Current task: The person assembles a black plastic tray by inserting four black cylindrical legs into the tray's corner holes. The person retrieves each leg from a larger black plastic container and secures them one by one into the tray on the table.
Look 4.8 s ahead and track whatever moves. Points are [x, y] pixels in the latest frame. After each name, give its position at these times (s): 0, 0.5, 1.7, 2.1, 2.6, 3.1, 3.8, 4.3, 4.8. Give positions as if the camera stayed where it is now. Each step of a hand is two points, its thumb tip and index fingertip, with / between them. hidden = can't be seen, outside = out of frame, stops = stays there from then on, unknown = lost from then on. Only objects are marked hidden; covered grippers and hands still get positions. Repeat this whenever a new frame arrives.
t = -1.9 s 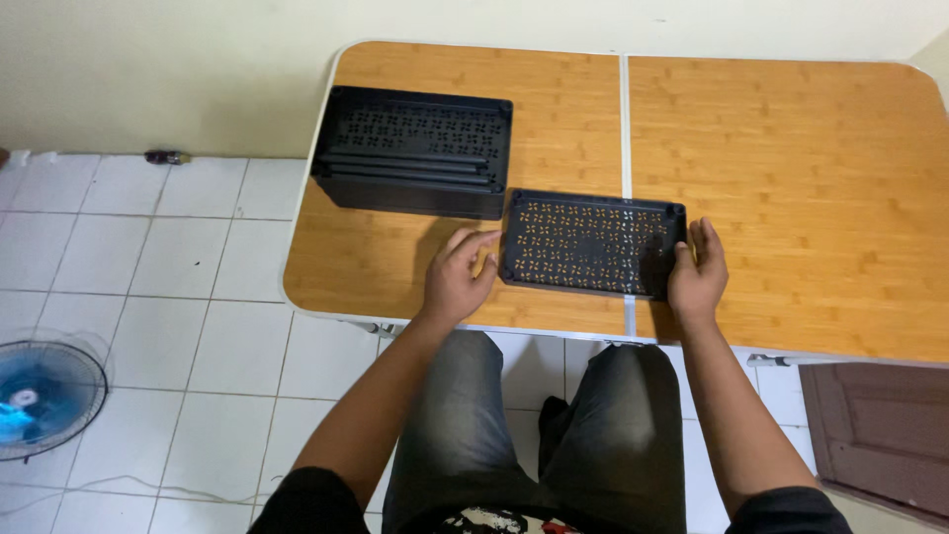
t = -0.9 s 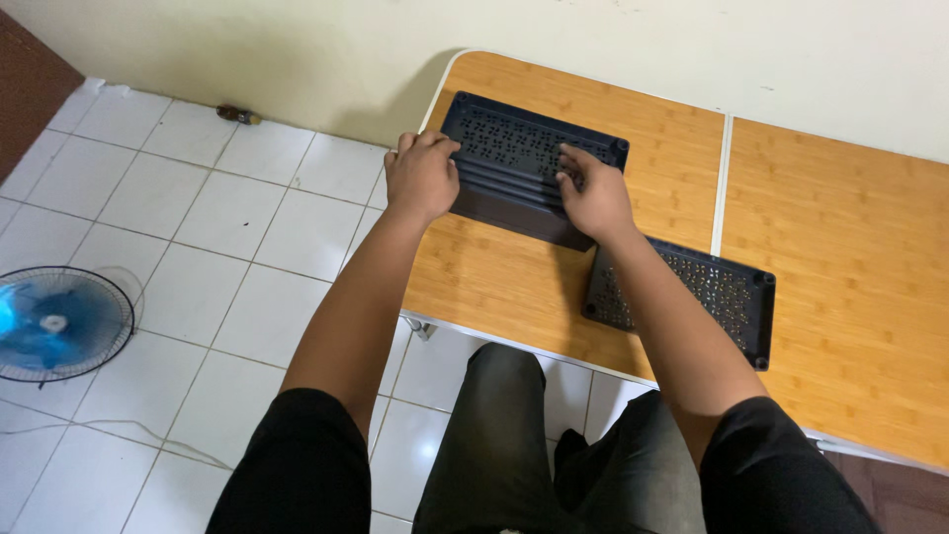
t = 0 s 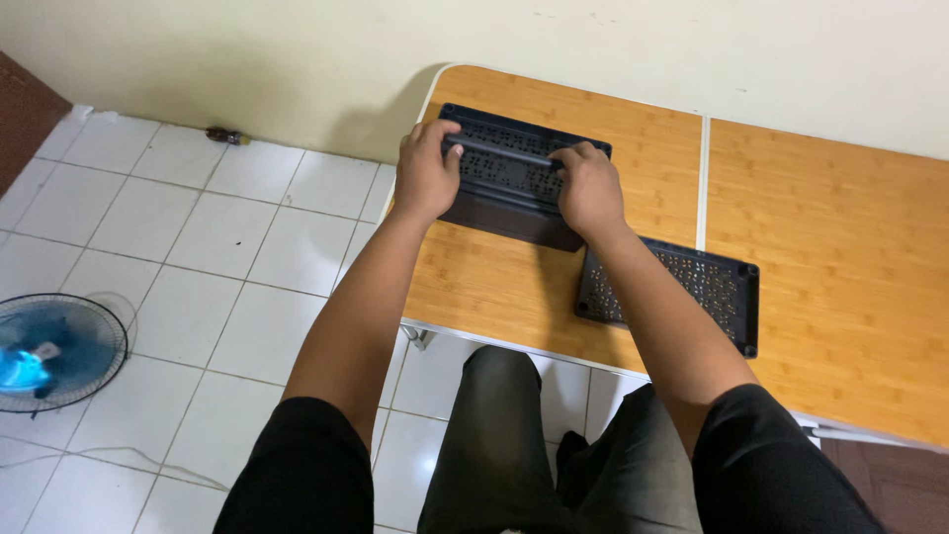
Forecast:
black cylindrical leg: [501, 151] [605, 133] [641, 245] [614, 256] [605, 263] [610, 269] [609, 266] stops
left hand: [458, 147]/[454, 126] [602, 153]/[596, 129] [639, 262]/[642, 244] [613, 272]/[616, 255] [608, 278]/[614, 261] [616, 282]/[621, 265] [639, 274]/[616, 281] [640, 269]/[609, 283] [630, 277]/[604, 281]
right hand: [566, 174]/[554, 158] [633, 189]/[642, 170] [618, 290]/[621, 267] [593, 295]/[595, 272] [589, 296]/[585, 282] [588, 306]/[586, 294] [598, 303]/[596, 302] stops

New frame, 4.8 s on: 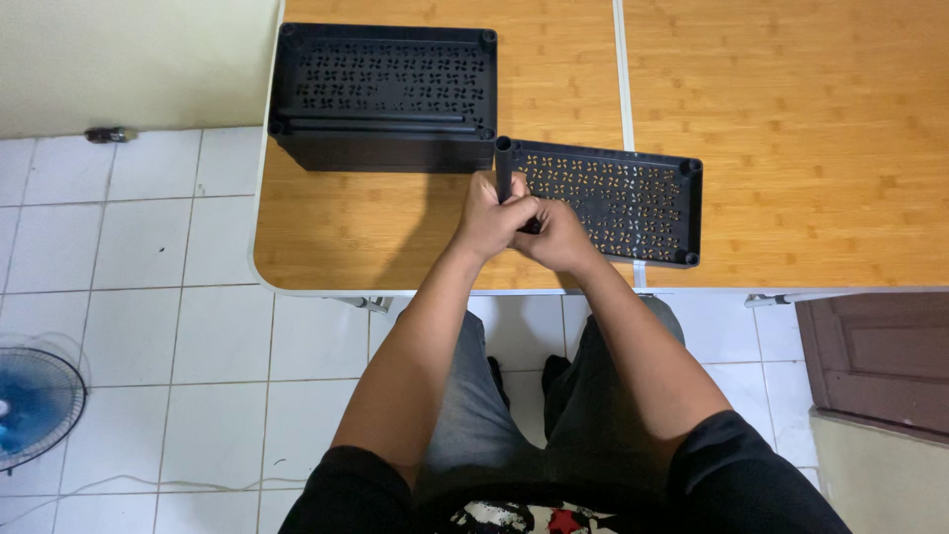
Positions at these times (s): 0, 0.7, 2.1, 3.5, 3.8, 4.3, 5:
left hand: [532, 201]/[503, 212] [533, 178]/[515, 203] [534, 193]/[507, 212] [534, 203]/[508, 214] [534, 202]/[511, 212] [525, 186]/[512, 174] [536, 193]/[510, 215]

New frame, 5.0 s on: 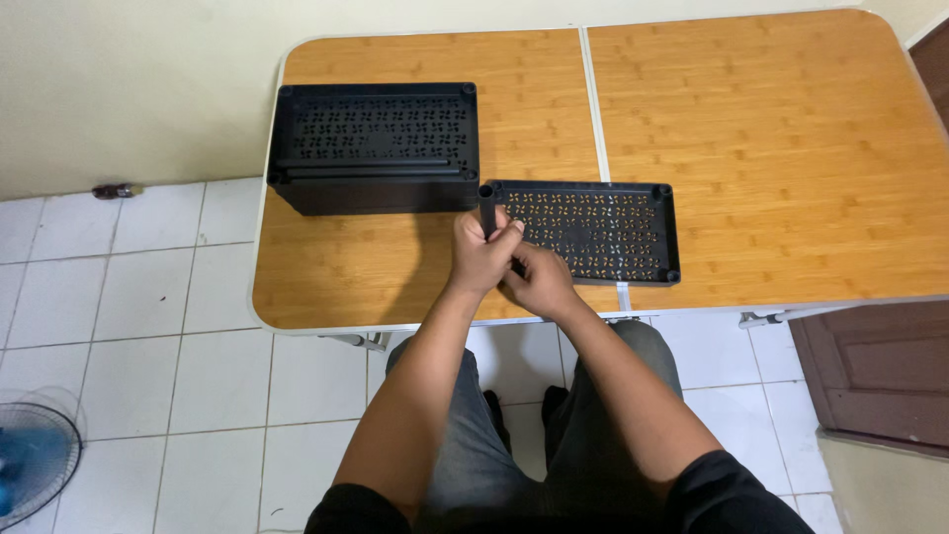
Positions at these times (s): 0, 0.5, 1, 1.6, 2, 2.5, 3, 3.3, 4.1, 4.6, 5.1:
left hand: [518, 224]/[494, 246] [514, 230]/[485, 241] [514, 227]/[488, 241] [517, 225]/[503, 236] [512, 221]/[492, 238] [510, 233]/[490, 242] [515, 221]/[509, 233] [506, 205]/[507, 214] [511, 226]/[487, 238] [520, 207]/[503, 229] [515, 210]/[499, 241]

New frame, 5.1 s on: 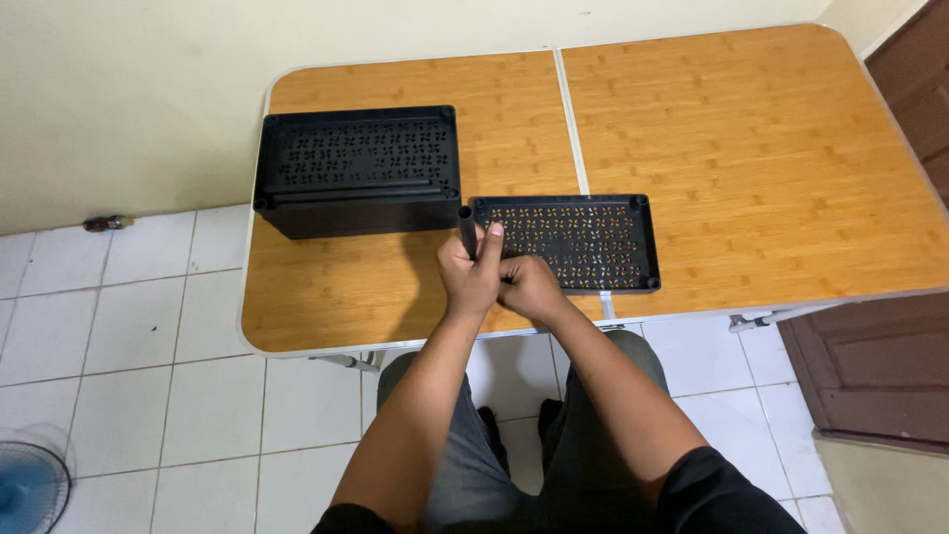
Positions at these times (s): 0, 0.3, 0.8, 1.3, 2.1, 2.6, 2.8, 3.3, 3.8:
black perforated plastic tray: [564, 245] [566, 244] [569, 244] [566, 245] [570, 246] [581, 241] [580, 241] [564, 223] [550, 208]
black cylindrical leg: [472, 249] [474, 249] [475, 244] [477, 245] [487, 246] [514, 272] [526, 280] [573, 268] [618, 246]
left hand: [498, 228]/[484, 258] [501, 234]/[485, 259] [501, 246]/[481, 261] [498, 242]/[483, 260] [514, 230]/[499, 256] [476, 224]/[499, 238] [485, 264]/[500, 245] [487, 288]/[508, 274] [500, 293]/[526, 279]
right hand: [492, 287]/[493, 285] [491, 285]/[490, 280] [481, 288]/[483, 276] [482, 290]/[482, 278] [486, 298]/[496, 283] [500, 322]/[525, 310] [511, 329]/[533, 320] [555, 317]/[564, 307] [592, 295]/[592, 281]

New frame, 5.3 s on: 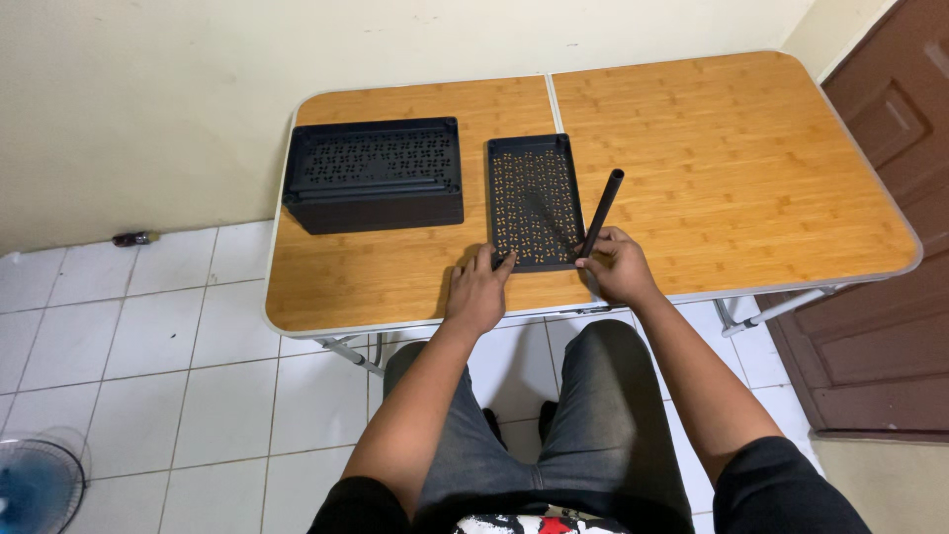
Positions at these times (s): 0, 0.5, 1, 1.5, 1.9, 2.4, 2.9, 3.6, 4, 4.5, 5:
black cylindrical leg: [366, 184] [366, 184] [366, 184] [366, 184] [366, 184] [366, 184] [366, 184] [371, 204] [373, 193] [381, 184] [399, 169]
left hand: [494, 286]/[512, 255] [509, 279]/[500, 235] [504, 276]/[471, 232] [481, 281]/[443, 236] [435, 270]/[395, 228] [383, 241]/[346, 205] [340, 214]/[328, 191] [335, 205]/[337, 200] [332, 194]/[340, 192] [336, 188]/[319, 184] [332, 141]/[344, 143]
right hand: [579, 263]/[580, 252] [578, 263]/[597, 227] [590, 274]/[616, 226] [567, 297]/[588, 253] [506, 285]/[520, 237] [441, 249]/[451, 202] [415, 202]/[413, 182] [412, 197]/[410, 195] [417, 193]/[411, 183] [453, 177]/[454, 170] [473, 213]/[470, 210]

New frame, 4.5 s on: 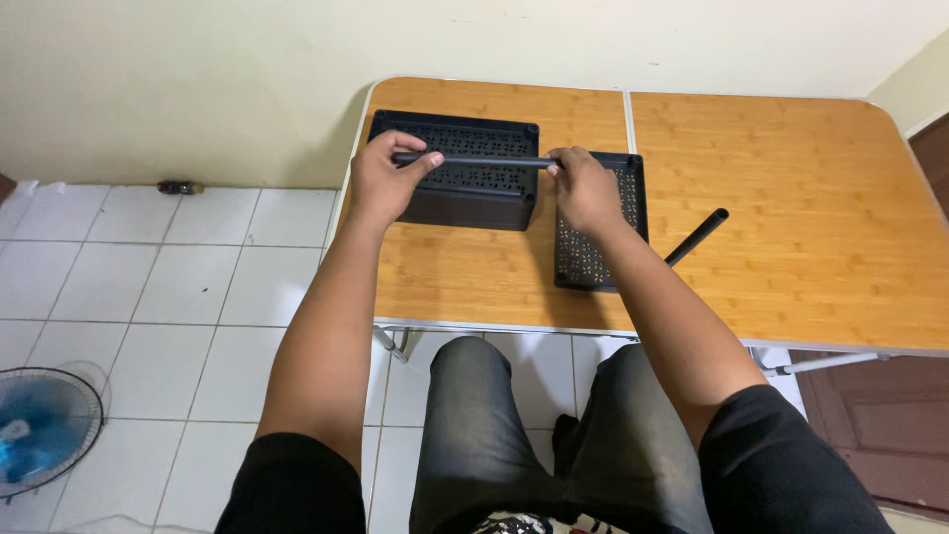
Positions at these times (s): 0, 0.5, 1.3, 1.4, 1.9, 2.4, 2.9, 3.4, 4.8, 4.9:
black cylindrical leg: [476, 160] [506, 150] [599, 186] [596, 194] [582, 217] [570, 216] [564, 212] [568, 220] [587, 222] [582, 221]
left hand: [439, 157]/[421, 149] [459, 108]/[466, 112] [612, 198]/[617, 173] [605, 207]/[608, 183] [589, 229]/[593, 212] [577, 222]/[582, 204] [572, 219]/[571, 202] [575, 223]/[574, 210] [598, 224]/[600, 212] [601, 226]/[593, 216]
right hand: [552, 166]/[552, 159] [568, 206]/[563, 202] [573, 259]/[582, 246] [572, 262]/[579, 249] [562, 274]/[575, 261] [562, 275]/[570, 263] [561, 273]/[572, 261] [564, 274]/[573, 254] [571, 269]/[570, 266] [569, 271]/[570, 267]

